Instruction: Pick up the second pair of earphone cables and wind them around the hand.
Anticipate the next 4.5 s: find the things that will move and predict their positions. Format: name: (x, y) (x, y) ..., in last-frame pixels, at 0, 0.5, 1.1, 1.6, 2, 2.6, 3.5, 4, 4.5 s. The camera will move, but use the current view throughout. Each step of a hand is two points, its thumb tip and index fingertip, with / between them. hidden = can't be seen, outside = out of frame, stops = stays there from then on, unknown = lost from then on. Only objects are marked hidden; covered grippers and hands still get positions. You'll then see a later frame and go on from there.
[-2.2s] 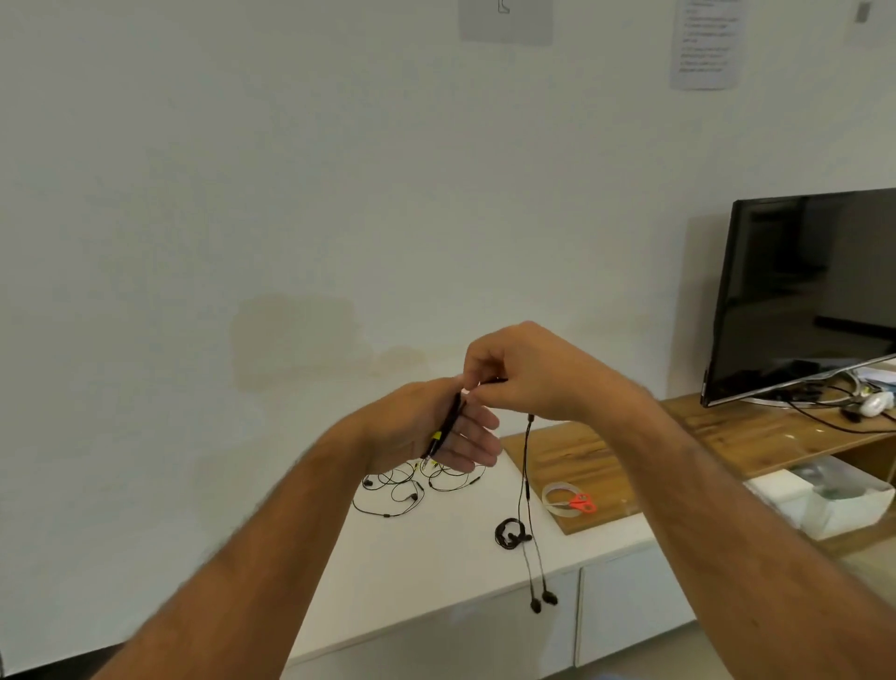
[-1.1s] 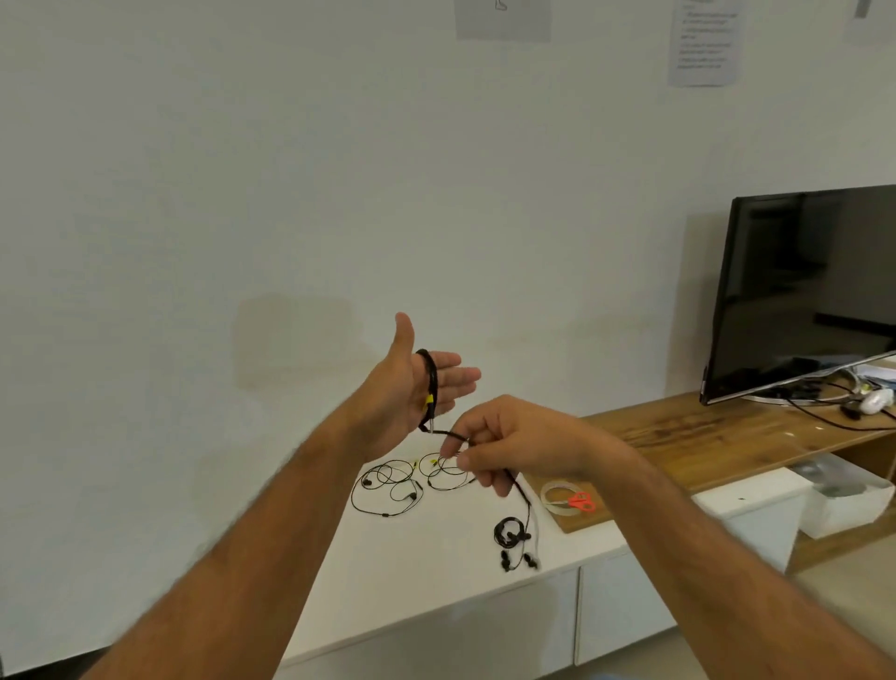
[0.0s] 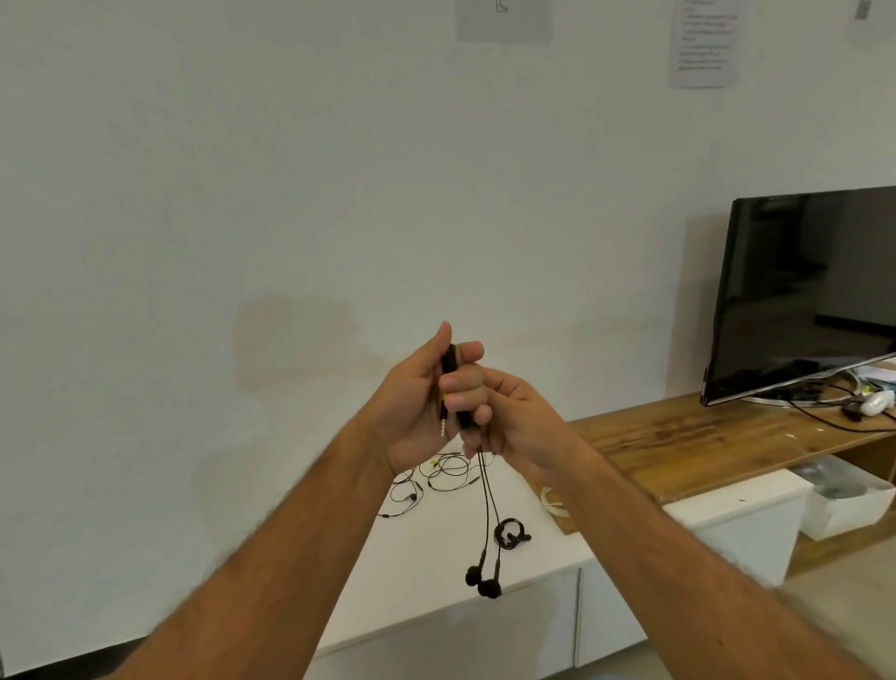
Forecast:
black earphones with yellow tag: (451, 390) (426, 379) (437, 403) (436, 456) (447, 469) (442, 458) (430, 476) (421, 547) (424, 559)
left hand: (452, 323)/(483, 356) (429, 326)/(457, 334) (464, 395)/(462, 435) (456, 421)/(450, 456) (459, 437)/(440, 457) (450, 413)/(417, 439) (411, 427)/(431, 447) (413, 536)/(413, 532) (412, 543)/(414, 542)
right hand: (455, 386)/(440, 391) (443, 449)/(431, 455) (475, 419)/(473, 417) (476, 376)/(478, 371) (465, 428)/(452, 423) (453, 432)/(446, 424) (447, 456)/(444, 454) (435, 532)/(432, 531) (434, 545)/(432, 542)

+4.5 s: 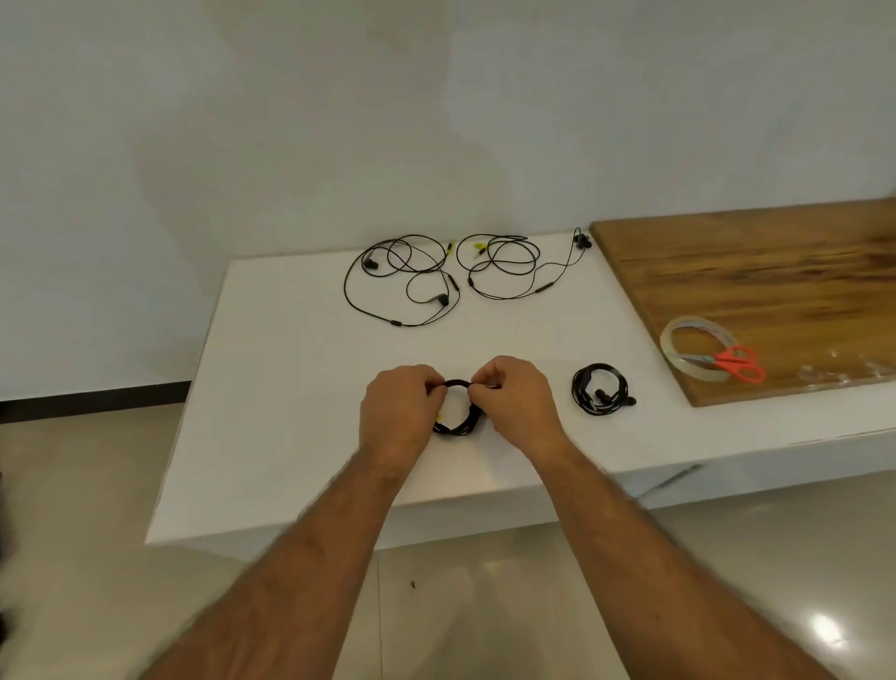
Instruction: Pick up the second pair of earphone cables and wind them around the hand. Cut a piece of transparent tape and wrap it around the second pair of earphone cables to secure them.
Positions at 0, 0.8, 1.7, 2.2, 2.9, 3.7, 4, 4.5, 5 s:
left hand: (440, 383)/(442, 378) (441, 377)/(430, 360) (432, 385)/(437, 385) (427, 382)/(431, 381) (433, 381)/(437, 381) (440, 385)/(444, 387) (443, 389)/(443, 388) (445, 380)/(437, 383) (437, 366)/(434, 354)
right hand: (475, 391)/(473, 386) (492, 378)/(485, 377) (477, 384)/(473, 382) (471, 389)/(470, 378) (488, 387)/(475, 398) (487, 394)/(471, 389) (479, 394)/(474, 394) (483, 386)/(476, 389) (500, 381)/(493, 386)

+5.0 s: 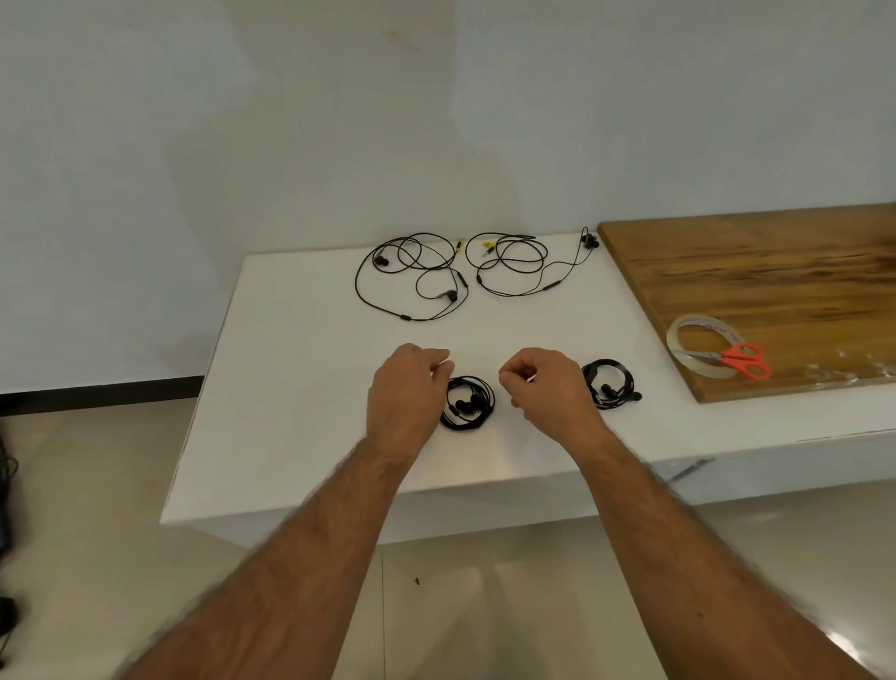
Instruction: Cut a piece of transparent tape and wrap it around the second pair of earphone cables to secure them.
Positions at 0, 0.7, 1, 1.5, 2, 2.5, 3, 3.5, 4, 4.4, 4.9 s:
orange-handled scissors: (735, 359) (735, 359) (728, 358) (734, 358) (732, 374) (744, 390) (754, 365) (735, 352) (737, 441) (727, 421) (720, 408)
roll of transparent tape: (706, 346) (706, 346) (706, 346) (706, 346) (709, 346) (717, 351) (715, 353) (732, 355) (721, 357) stops
left hand: (445, 358)/(442, 347) (612, 376)/(608, 366) (690, 367)/(669, 350) (697, 365)/(680, 343) (700, 357)/(684, 342) (688, 372)/(698, 363) (695, 358)/(695, 359) (665, 361)/(673, 362) (679, 370)/(679, 368) (686, 379)/(686, 376) (676, 372)/(677, 371)
right hand: (507, 374)/(501, 379) (749, 347)/(734, 339) (734, 357)/(722, 340) (738, 365)/(722, 346) (738, 388)/(732, 368) (739, 418)/(729, 390) (748, 373)/(751, 353) (724, 371)/(733, 343) (731, 435)/(704, 451) (723, 405)/(690, 427) (707, 402)/(686, 415)

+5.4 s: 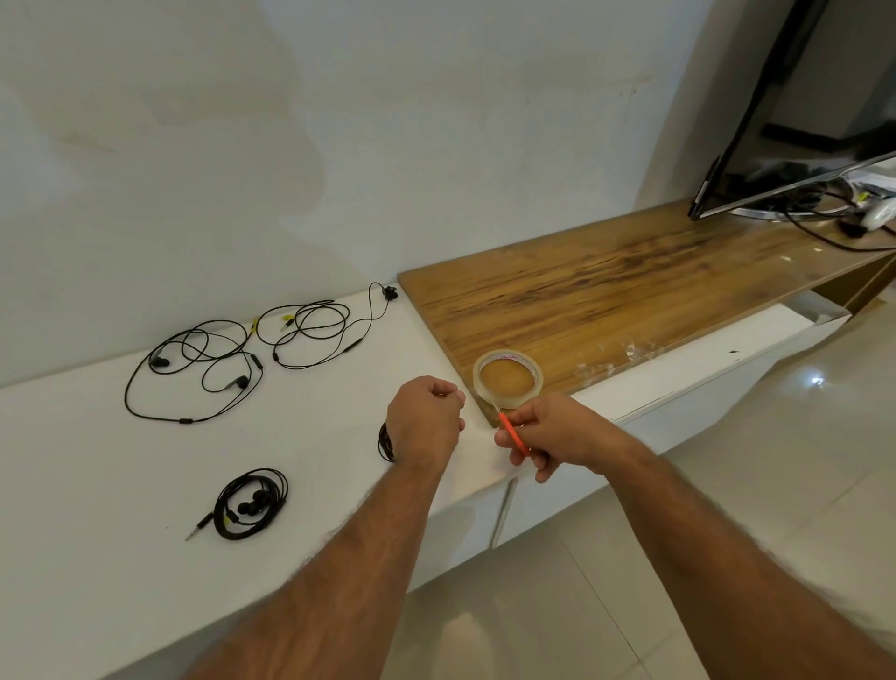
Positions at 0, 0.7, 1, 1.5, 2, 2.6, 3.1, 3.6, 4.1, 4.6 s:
orange-handled scissors: (507, 425) (513, 394) stops
piece of transparent tape: hidden (451, 387) (442, 386) (438, 387) (418, 388) (294, 433) (285, 451) (295, 455) (266, 480) (263, 487)
left hand: (456, 392)/(457, 391) (438, 381)/(445, 382) (431, 384)/(434, 383) (429, 385)/(431, 381) (409, 387)/(413, 382) (275, 432)/(276, 425) (199, 470)/(187, 475) (232, 490)/(231, 491) (235, 480)/(234, 485) (243, 473)/(255, 466)
right hand: (496, 436)/(498, 442) (526, 396)/(524, 388) (517, 387)/(515, 374) (528, 389)/(527, 384) (485, 349)/(495, 358) (306, 426)/(308, 432) (295, 437)/(290, 448) (304, 443)/(304, 451) (273, 472)/(281, 471) (280, 480)/(276, 487)

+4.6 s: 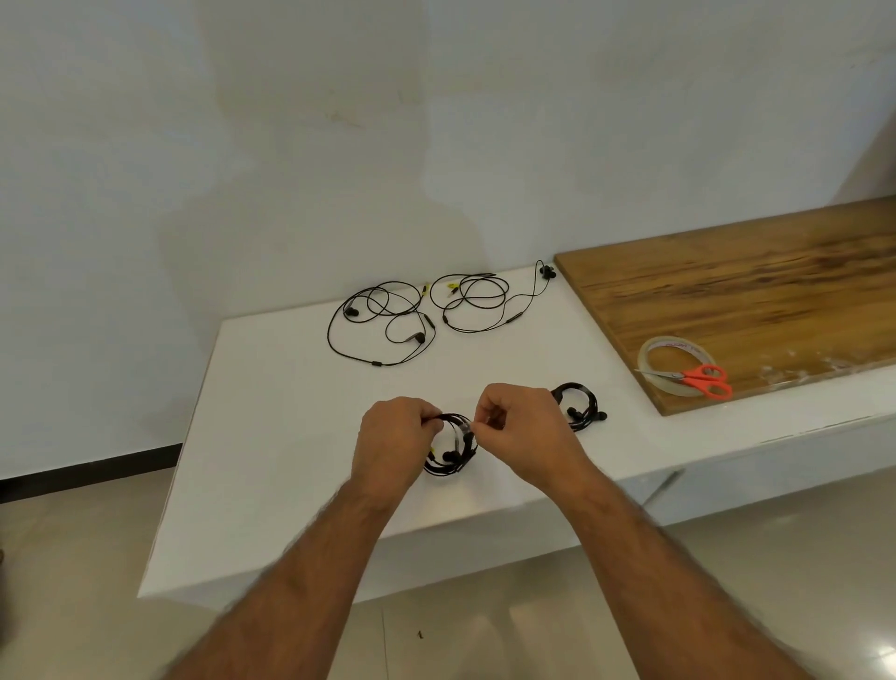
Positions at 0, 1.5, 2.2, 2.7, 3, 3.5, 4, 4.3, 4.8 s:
black earphones with yellow tag: (448, 444) (478, 436) (481, 437) (477, 446) (471, 452) (485, 468) (495, 455) (501, 455) (495, 444)
piece of transparent tape: (466, 428) (478, 400) (480, 402) (479, 410) (473, 419) (494, 427) (500, 416) (512, 418) (510, 408)
left hand: (438, 414)/(443, 410) (472, 403)/(476, 418) (478, 406)/(488, 415) (471, 417)/(489, 414) (458, 421)/(480, 419) (481, 427)/(500, 428) (500, 400)/(512, 398) (510, 414)/(524, 413) (498, 409)/(519, 398)
right hand: (477, 424)/(479, 429) (488, 391)/(496, 401) (491, 395)/(496, 403) (479, 412)/(492, 414) (470, 423)/(477, 416) (503, 416)/(496, 423) (503, 410)/(494, 421) (505, 424)/(501, 431) (507, 412)/(518, 412)

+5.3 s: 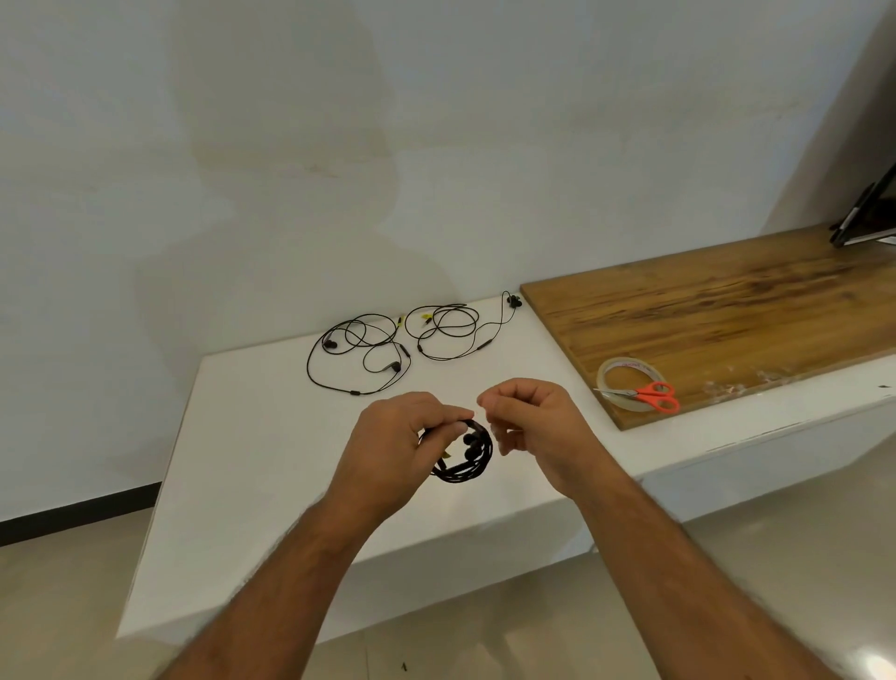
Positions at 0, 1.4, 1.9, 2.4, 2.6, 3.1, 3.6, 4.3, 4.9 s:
black earphones with yellow tag: (458, 450) (445, 466) (442, 467) (439, 468) (435, 467) (447, 484) (447, 482) (442, 479) (445, 466)
piece of transparent tape: (472, 419) (458, 432) (450, 435) (437, 430) (437, 432) (448, 442) (459, 451) (450, 446) (447, 437)
left hand: (459, 421)/(472, 412) (441, 429)/(456, 423) (436, 436)/(446, 435) (428, 432)/(439, 435) (424, 433)/(436, 437) (436, 443)/(452, 447) (450, 449)/(465, 450) (445, 444)/(454, 445) (440, 446)/(442, 438)
right hand: (481, 404)/(480, 408) (464, 442)/(451, 445) (461, 440)/(442, 447) (443, 439)/(437, 434) (439, 439)/(440, 439) (454, 440)/(449, 445) (463, 460)/(460, 454) (450, 449)/(450, 454) (453, 439)/(455, 444)

